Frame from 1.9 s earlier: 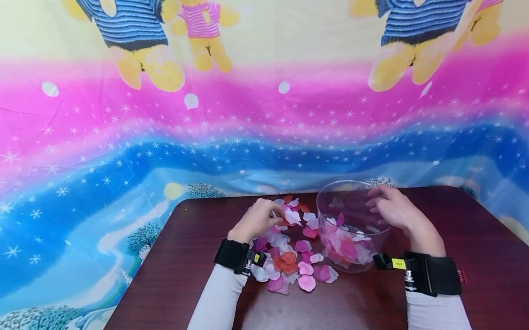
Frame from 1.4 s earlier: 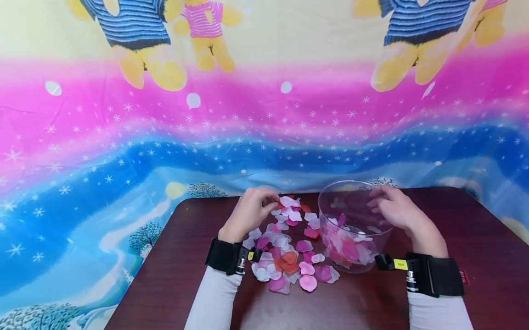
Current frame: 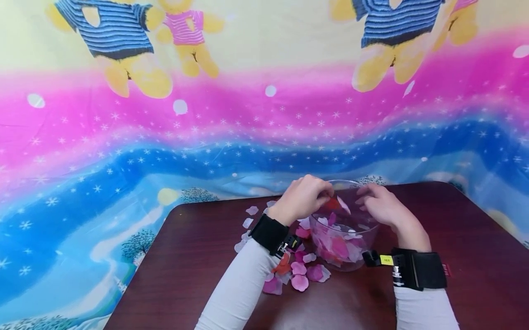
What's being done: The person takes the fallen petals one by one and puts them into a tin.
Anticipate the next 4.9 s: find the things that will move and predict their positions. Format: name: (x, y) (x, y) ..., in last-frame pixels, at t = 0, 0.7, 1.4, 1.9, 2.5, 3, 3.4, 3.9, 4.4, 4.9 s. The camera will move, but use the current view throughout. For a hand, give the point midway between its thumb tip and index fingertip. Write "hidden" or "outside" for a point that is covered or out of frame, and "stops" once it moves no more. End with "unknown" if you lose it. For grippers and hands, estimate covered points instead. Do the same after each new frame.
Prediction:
bunch of pale pink and red petals: (338, 204) (333, 222) (333, 222) (333, 222) (333, 222) (333, 222) (333, 222) (333, 222) (333, 222) hidden
bunch of white and magenta petals: (285, 217) (285, 217) (285, 217) (286, 216) (285, 216) (284, 214) (283, 212) (283, 194) (310, 193) (328, 206)
left hand: (332, 198) (294, 195) (287, 219) (285, 222) (284, 227) (282, 226) (280, 217) (281, 198) (308, 199) (325, 210)

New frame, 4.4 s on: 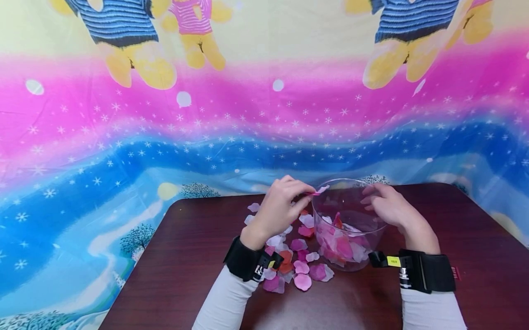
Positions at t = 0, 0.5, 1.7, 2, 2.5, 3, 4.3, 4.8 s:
bunch of white and magenta petals: (319, 192) (337, 206) hidden hidden hidden hidden hidden hidden
pale pink petal: hidden hidden hidden hidden hidden (285, 222) (286, 219) (311, 198)
left hand: (316, 197) (332, 209) (293, 198) (294, 208) (295, 218) (291, 229) (288, 216) (310, 198)

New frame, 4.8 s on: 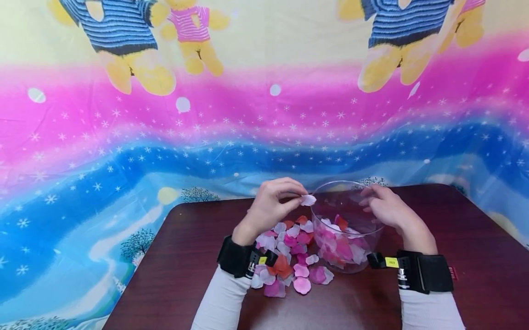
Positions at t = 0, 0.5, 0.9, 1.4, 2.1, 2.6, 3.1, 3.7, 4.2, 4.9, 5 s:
pale pink petal: (308, 200) (330, 211) (335, 241) stops
translucent lavender-white petal: hidden hidden hidden hidden hidden (274, 234) (278, 231) (289, 206) (306, 194) (333, 214) (334, 215)
left hand: (307, 200) (329, 212) (326, 209) (295, 198) (268, 234) (273, 242) (277, 231) (286, 205) (299, 194) (328, 213) (329, 214)

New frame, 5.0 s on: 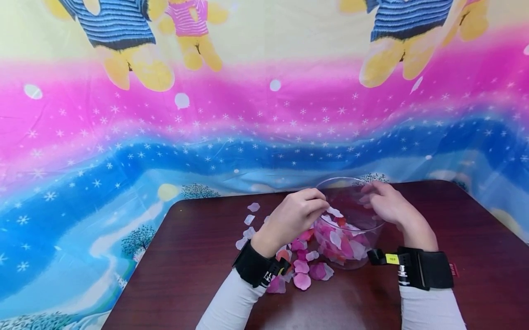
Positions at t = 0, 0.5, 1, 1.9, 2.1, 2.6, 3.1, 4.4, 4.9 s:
translucent lavender-white petal: (334, 212) (333, 215) (339, 241) stops
small lilac petal: (253, 207) (253, 207) (253, 207) (253, 207) (253, 207) (253, 207) (252, 207) (245, 221) (267, 193)
left hand: (329, 212) (329, 213) (329, 211) (284, 188) (271, 192) (256, 209) (253, 212) (251, 220) (273, 188)

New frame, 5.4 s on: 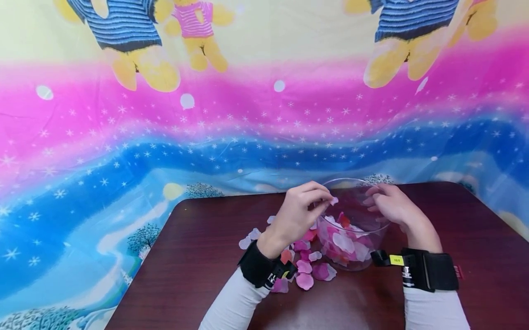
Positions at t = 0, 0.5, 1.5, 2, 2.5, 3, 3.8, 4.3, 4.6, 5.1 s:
small lilac petal: (333, 201) (343, 204) hidden hidden hidden hidden hidden hidden hidden hidden
white petal: hidden hidden hidden hidden (287, 236) (287, 225) (327, 198) (337, 210) (331, 221) (331, 221)
left hand: (334, 202) (343, 210) (282, 203) (288, 235) (288, 240) (287, 220) (321, 199) (334, 210) stops

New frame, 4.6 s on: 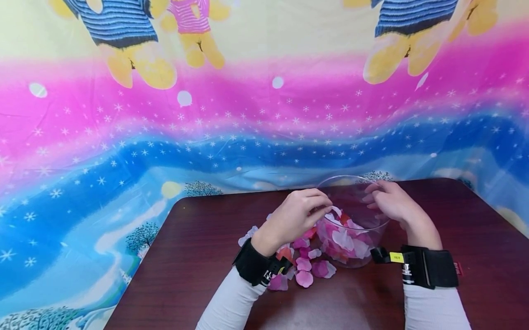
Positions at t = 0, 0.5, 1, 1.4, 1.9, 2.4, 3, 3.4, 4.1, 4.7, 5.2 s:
bright pink petal: hidden hidden hidden hidden hidden (271, 227) (277, 209) (287, 185) (327, 200) (350, 223) (350, 223)
left hand: (333, 210) (330, 207) (278, 190) (265, 211) (274, 231) (274, 226) (277, 207) (285, 186) (326, 203) (326, 206) (290, 193)

